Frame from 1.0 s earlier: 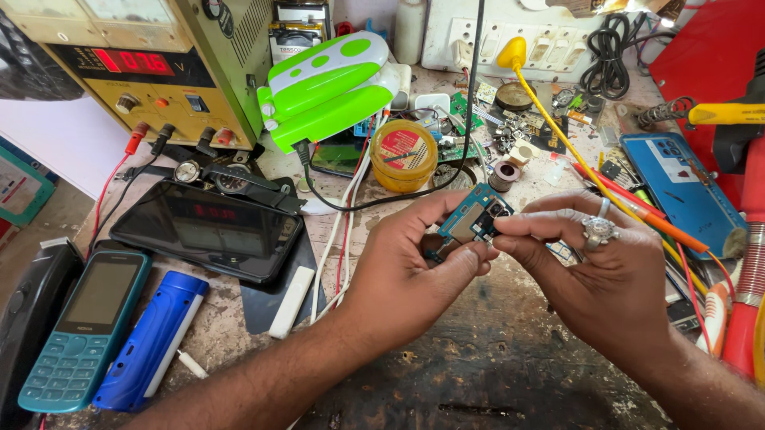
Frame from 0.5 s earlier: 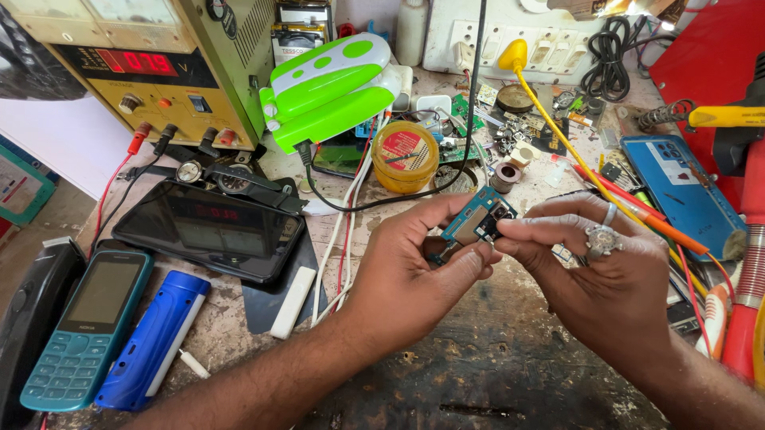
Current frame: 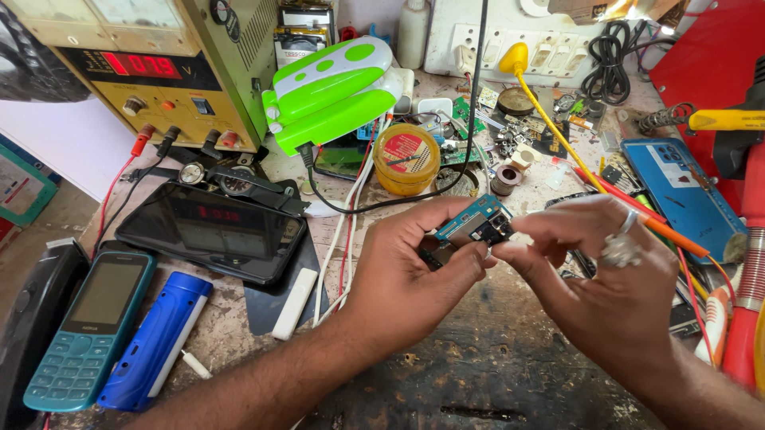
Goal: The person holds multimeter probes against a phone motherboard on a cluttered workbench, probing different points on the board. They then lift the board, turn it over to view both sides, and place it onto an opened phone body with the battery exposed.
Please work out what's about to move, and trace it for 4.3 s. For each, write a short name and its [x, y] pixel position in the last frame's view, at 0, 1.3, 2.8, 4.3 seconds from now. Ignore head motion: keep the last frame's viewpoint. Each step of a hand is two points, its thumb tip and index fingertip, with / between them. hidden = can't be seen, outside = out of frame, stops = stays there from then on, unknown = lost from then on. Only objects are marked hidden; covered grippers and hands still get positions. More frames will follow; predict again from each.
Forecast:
teal phone motherboard: [471, 228] [479, 238] [457, 207] [450, 208]
opened phone body with exposed battery: [681, 311] [681, 311] [681, 311] [605, 247]
left hand: [486, 254]/[493, 217] [482, 250]/[475, 239] [457, 234]/[464, 211] [442, 218]/[433, 185]
right hand: [507, 253]/[525, 219] [518, 260]/[523, 241] [614, 175]/[601, 167] [599, 281]/[633, 233]

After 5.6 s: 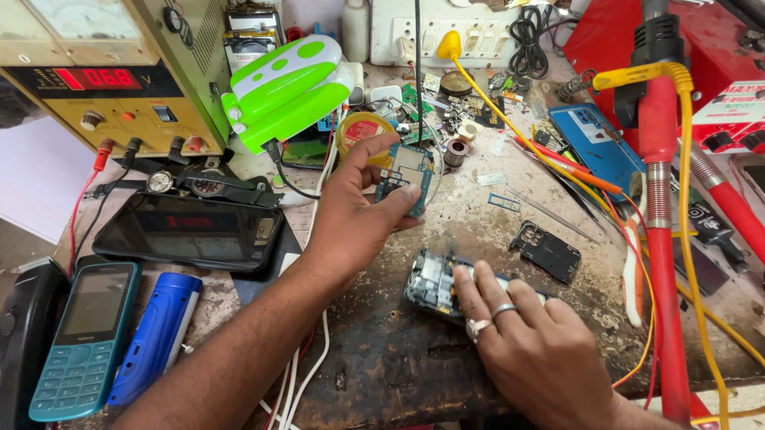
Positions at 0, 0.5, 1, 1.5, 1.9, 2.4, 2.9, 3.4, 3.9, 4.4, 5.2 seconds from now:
teal phone motherboard: [406, 177] [431, 214] [431, 238] [423, 250] [434, 253] [437, 260] [435, 258] [438, 265] [447, 251] [452, 239] [471, 263]
opened phone body with exposed battery: [457, 290] [478, 277] [481, 277] [474, 272] [492, 274] [491, 273] [487, 272] [487, 276] [488, 278] [480, 296] [482, 318]
left hand: [413, 193]/[398, 139] [429, 216]/[424, 180] [430, 241]/[432, 198] [413, 283]/[426, 211] [421, 291]/[431, 215] [436, 296]/[434, 228] [436, 296]/[437, 226] [439, 303]/[440, 233] [467, 310]/[445, 190] [433, 274]/[418, 231] [512, 378]/[452, 240]
right hand: [484, 314]/[468, 262] [474, 317]/[473, 224] [474, 321]/[481, 230] [477, 317]/[481, 228] [478, 248]/[454, 197] [514, 327]/[463, 218] [505, 324]/[457, 212] [496, 322]/[451, 204] [496, 322]/[472, 210] [488, 257]/[497, 237] [481, 259]/[465, 236]

